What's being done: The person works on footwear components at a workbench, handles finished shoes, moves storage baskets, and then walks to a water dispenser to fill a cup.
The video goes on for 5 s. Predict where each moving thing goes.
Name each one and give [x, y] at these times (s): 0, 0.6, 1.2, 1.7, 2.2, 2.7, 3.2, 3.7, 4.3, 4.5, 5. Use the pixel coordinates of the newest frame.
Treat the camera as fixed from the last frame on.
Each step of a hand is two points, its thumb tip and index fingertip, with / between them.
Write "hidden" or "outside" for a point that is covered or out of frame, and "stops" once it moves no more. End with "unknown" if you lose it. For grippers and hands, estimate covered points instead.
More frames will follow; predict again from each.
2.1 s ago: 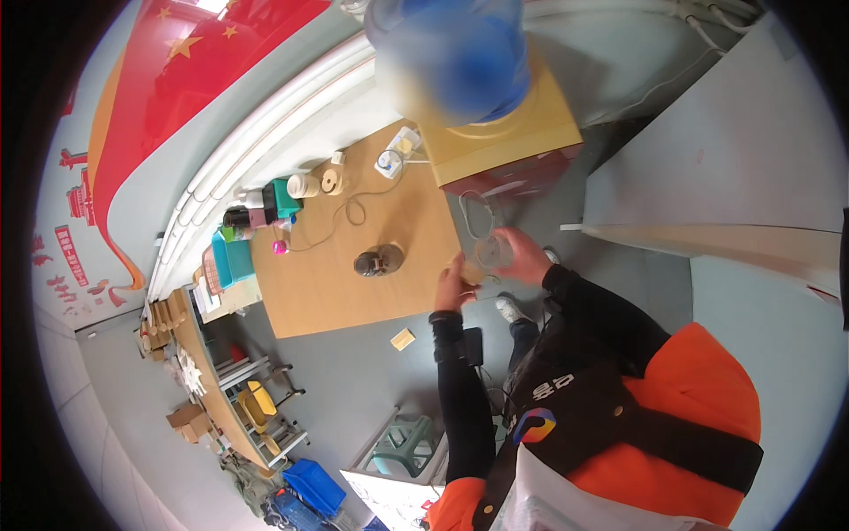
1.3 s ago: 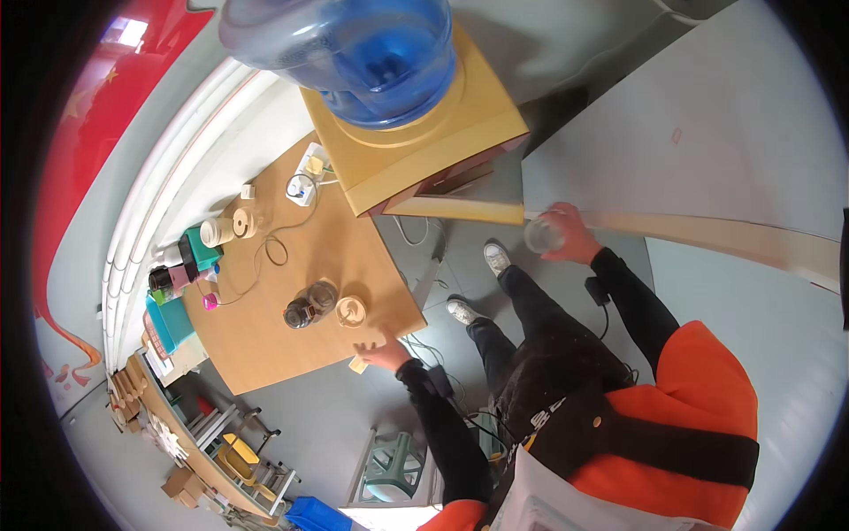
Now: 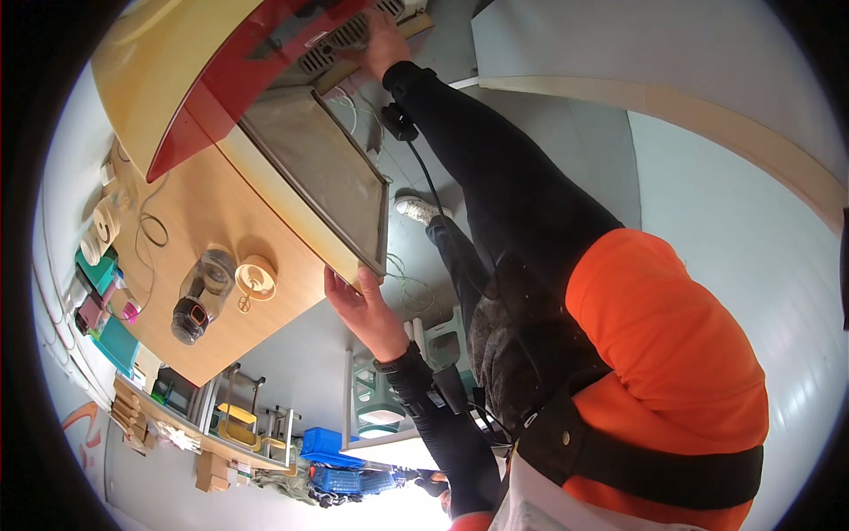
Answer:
left hand: [359, 271]/[333, 261] [359, 303]/[325, 299] [381, 360]/[350, 350] outside outside outside [547, 461]/[535, 463] [605, 282]/[608, 274] [562, 331]/[561, 326] [572, 311]/[572, 305] [578, 307]/[581, 299]
right hand: [336, 55]/[362, 11] [325, 55]/[356, 74] [319, 67]/[336, 83] [478, 144]/[490, 144] [422, 227]/[428, 222] [404, 282]/[407, 275] [419, 269]/[415, 262] [458, 217]/[445, 221] [478, 211]/[470, 206] [479, 210]/[471, 205] [470, 214]/[466, 213]

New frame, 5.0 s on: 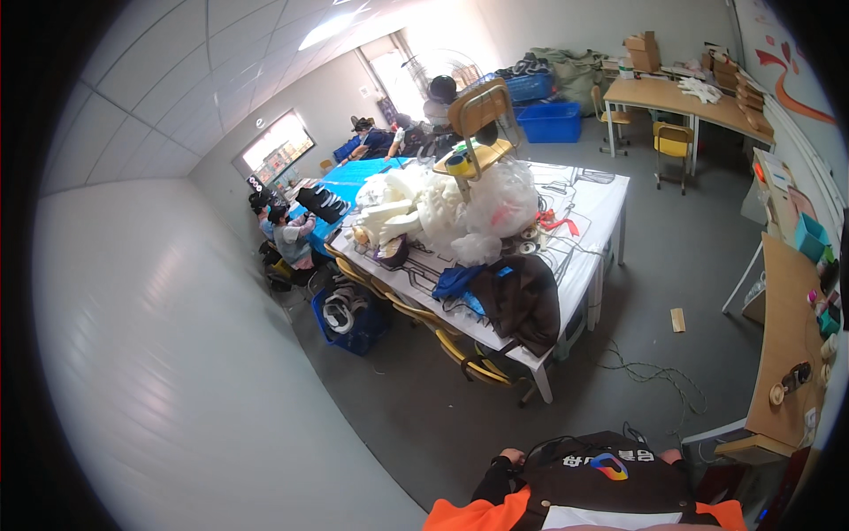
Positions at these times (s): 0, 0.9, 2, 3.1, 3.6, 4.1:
left hand: [525, 451]/[526, 459] [530, 451]/[530, 453] [491, 359]/[507, 359] [516, 437]/[519, 439] [516, 452]/[519, 457] [518, 452]/[519, 457]
right hand: [656, 464]/[656, 462] [652, 467]/[654, 463] [593, 351]/[558, 352] [627, 414]/[632, 379] [607, 403]/[625, 333] [571, 396]/[578, 402]

